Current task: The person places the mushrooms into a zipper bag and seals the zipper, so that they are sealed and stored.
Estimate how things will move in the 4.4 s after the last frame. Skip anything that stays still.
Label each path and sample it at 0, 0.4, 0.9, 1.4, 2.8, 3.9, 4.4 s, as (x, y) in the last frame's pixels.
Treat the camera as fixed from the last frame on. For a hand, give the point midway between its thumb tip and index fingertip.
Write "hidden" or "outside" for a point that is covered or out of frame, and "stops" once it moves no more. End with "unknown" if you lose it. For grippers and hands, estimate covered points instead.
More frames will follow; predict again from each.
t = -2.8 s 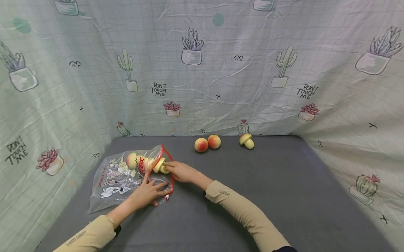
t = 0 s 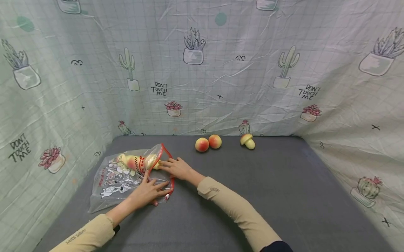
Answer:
right hand: (161, 174) (161, 174) (175, 169) (190, 164) (235, 144) (246, 139) (245, 142)

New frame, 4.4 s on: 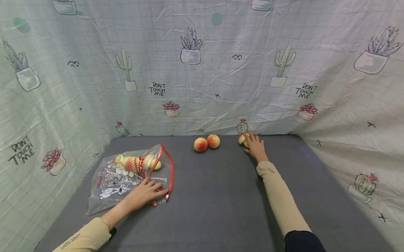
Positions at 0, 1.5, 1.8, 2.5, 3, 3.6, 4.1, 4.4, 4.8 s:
yellow toy mushroom with reddish cap: (244, 140) (245, 143) (244, 143) (243, 146) (240, 149) (235, 153) (227, 156) (222, 158) (215, 158)
right hand: (243, 141) (245, 144) (244, 144) (242, 147) (240, 150) (235, 154) (227, 157) (222, 159) (215, 159)

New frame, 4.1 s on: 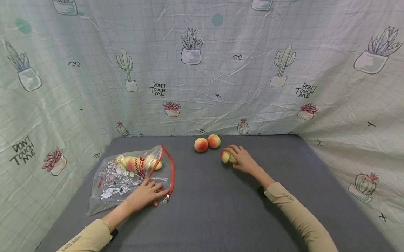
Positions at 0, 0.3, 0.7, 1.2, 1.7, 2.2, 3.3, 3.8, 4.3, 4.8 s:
yellow toy mushroom with reddish cap: (228, 156) (223, 158) (215, 158) (206, 158) (194, 160) (187, 165) (171, 168) (167, 168) stops
right hand: (227, 157) (223, 158) (216, 159) (206, 158) (194, 161) (187, 165) (170, 167) (166, 167) (165, 167) (167, 171)

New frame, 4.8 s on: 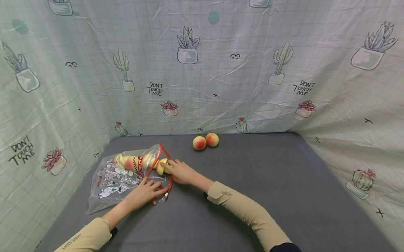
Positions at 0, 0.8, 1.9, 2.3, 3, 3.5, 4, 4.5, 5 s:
yellow toy mushroom with reddish cap: (163, 167) (163, 167) (162, 166) (161, 164) (159, 164) (156, 163) (155, 163) (155, 163) (152, 165)

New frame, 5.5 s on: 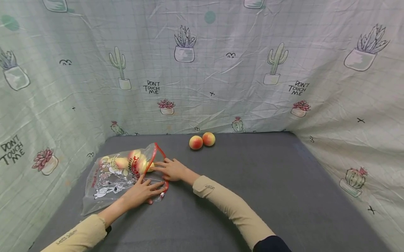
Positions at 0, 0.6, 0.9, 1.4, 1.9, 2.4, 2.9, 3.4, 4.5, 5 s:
right hand: (154, 173) (153, 175) (153, 176) (153, 177) (157, 174) (161, 172) (171, 168) (180, 163) (205, 143) (209, 138)

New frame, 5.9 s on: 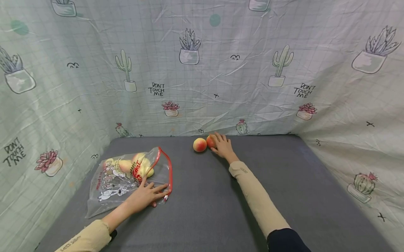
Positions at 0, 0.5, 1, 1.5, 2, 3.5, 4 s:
yellow-red peach: (213, 141) (213, 142) (214, 143) (215, 144) (215, 145) (216, 151) (212, 156)
right hand: (209, 141) (211, 143) (212, 143) (212, 145) (214, 145) (216, 153) (213, 157)

